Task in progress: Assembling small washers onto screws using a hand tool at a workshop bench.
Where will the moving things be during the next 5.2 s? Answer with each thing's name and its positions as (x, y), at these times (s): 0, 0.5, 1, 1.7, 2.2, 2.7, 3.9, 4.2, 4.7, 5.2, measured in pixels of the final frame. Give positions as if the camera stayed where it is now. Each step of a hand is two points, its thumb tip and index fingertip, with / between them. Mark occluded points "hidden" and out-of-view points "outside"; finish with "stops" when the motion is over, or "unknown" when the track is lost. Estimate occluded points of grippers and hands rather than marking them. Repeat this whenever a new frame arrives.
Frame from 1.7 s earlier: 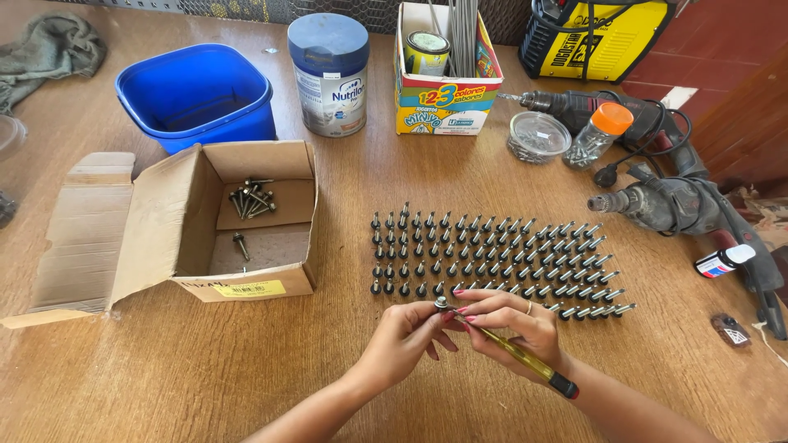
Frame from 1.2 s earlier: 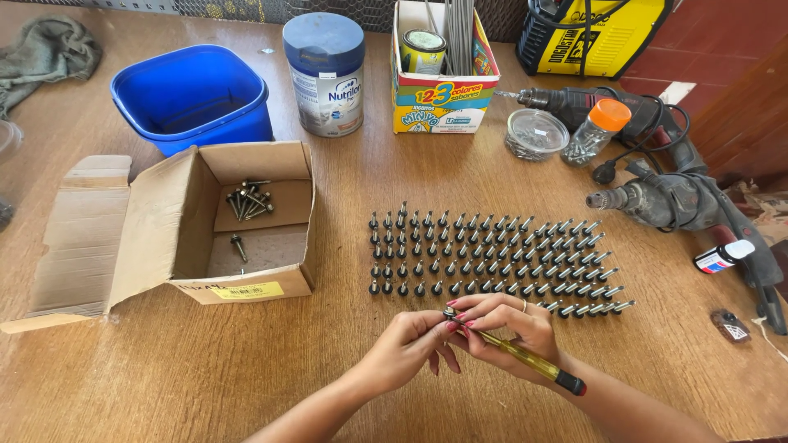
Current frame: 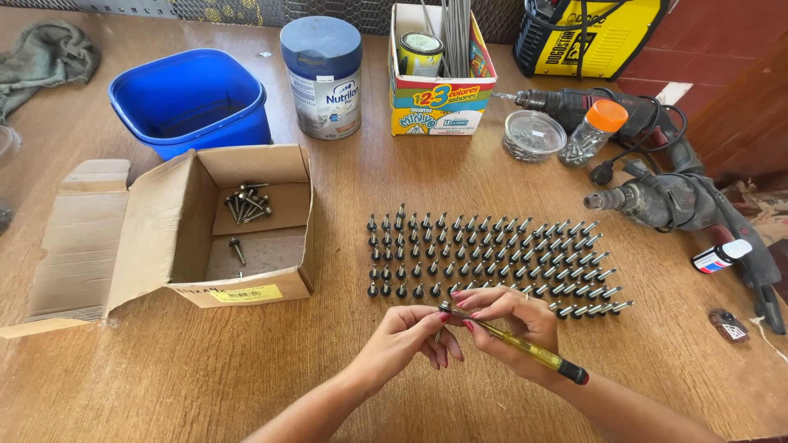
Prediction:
left hand: (447, 313)/(466, 327) (449, 317)/(467, 338) (448, 317)/(468, 336) (448, 328)/(452, 345) (446, 318)/(459, 332) (448, 320)/(458, 330) (449, 318)/(459, 326) (449, 320)/(458, 325) (451, 323)/(457, 328) (448, 322)/(461, 334)

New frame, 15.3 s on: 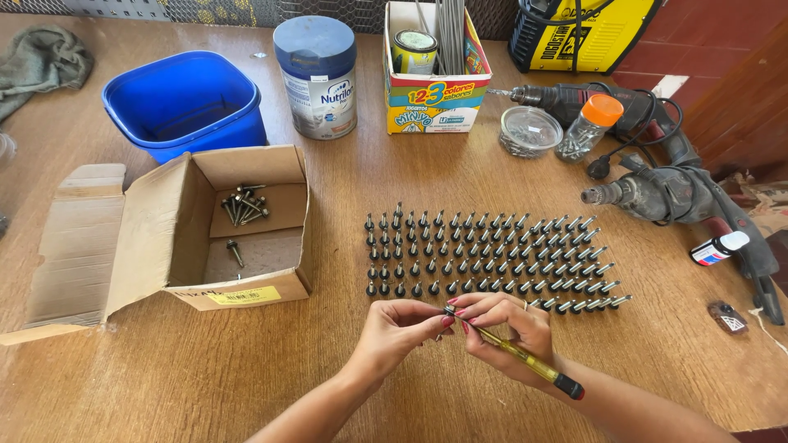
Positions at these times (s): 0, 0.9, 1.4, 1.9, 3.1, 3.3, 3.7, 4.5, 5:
left hand: (449, 321)/(449, 315) (449, 321)/(456, 325) (450, 323)/(459, 327) (447, 316)/(459, 327) (446, 315)/(454, 316) (447, 318)/(450, 318) (450, 321)/(452, 318) (450, 319)/(454, 315) (457, 329)/(460, 324)

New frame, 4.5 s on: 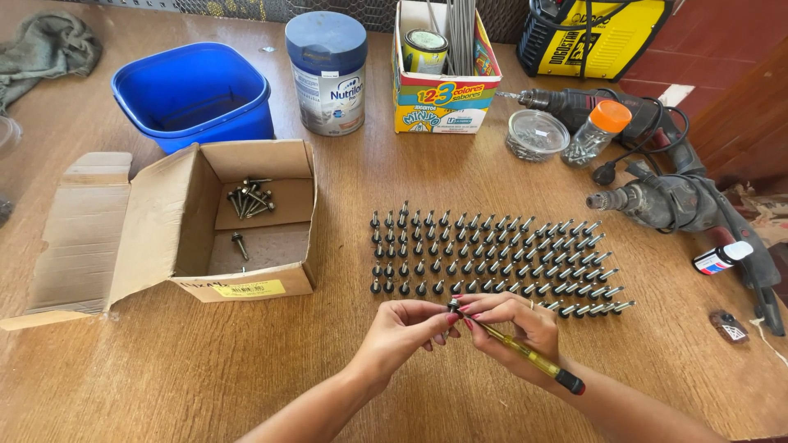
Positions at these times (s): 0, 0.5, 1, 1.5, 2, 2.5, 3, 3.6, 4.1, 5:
left hand: (455, 319)/(458, 315) (462, 329)/(464, 325) (460, 332)/(458, 331) (459, 328)/(466, 329) (461, 333)/(460, 335) (459, 325)/(470, 338) (462, 337)/(456, 334) (458, 329)/(468, 330) (458, 324)/(472, 326) (463, 328)/(466, 326)

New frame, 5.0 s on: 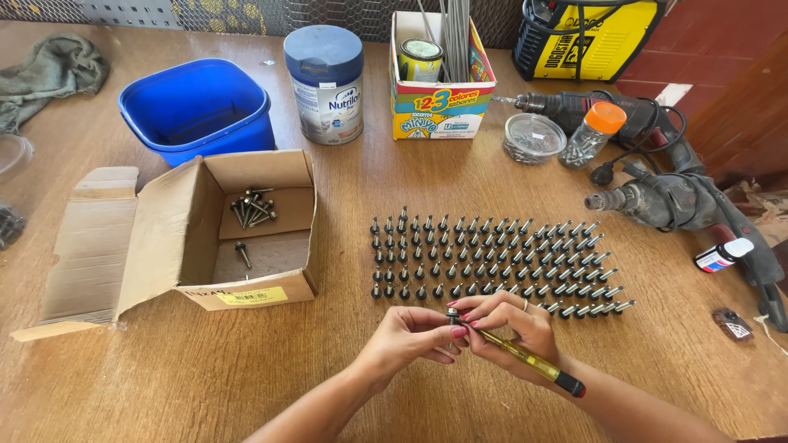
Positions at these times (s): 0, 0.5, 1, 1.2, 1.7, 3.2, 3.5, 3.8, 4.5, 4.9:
yellow-handled screwdriver: (523, 357) (524, 354) (522, 337) (521, 343) (533, 329) (585, 293) (543, 320) (526, 344) stops
hex-head screw with washer: (453, 324) (456, 325) (432, 290) (404, 264) (268, 233) (262, 241) stops
hex-head screw with washer: hidden hidden hidden hidden hidden hidden (452, 274) (459, 291) (456, 305) (455, 304)
left hand: (462, 332)/(466, 330) (455, 330)/(468, 329) (432, 298)/(444, 290) (412, 278)/(413, 265) (275, 238)/(271, 233) (518, 309)/(513, 315) (451, 283)/(448, 279) (455, 301)/(462, 295) (457, 308)/(468, 318) (454, 306)/(465, 314)
right hand: (466, 334)/(478, 332) (468, 334)/(479, 331) (471, 305)/(482, 308) (470, 312)/(478, 309) (484, 292)/(493, 291) (546, 241)/(556, 253) (496, 276)/(506, 276) (474, 310)/(483, 309) (471, 320)/(481, 318) (472, 318)/(484, 319)

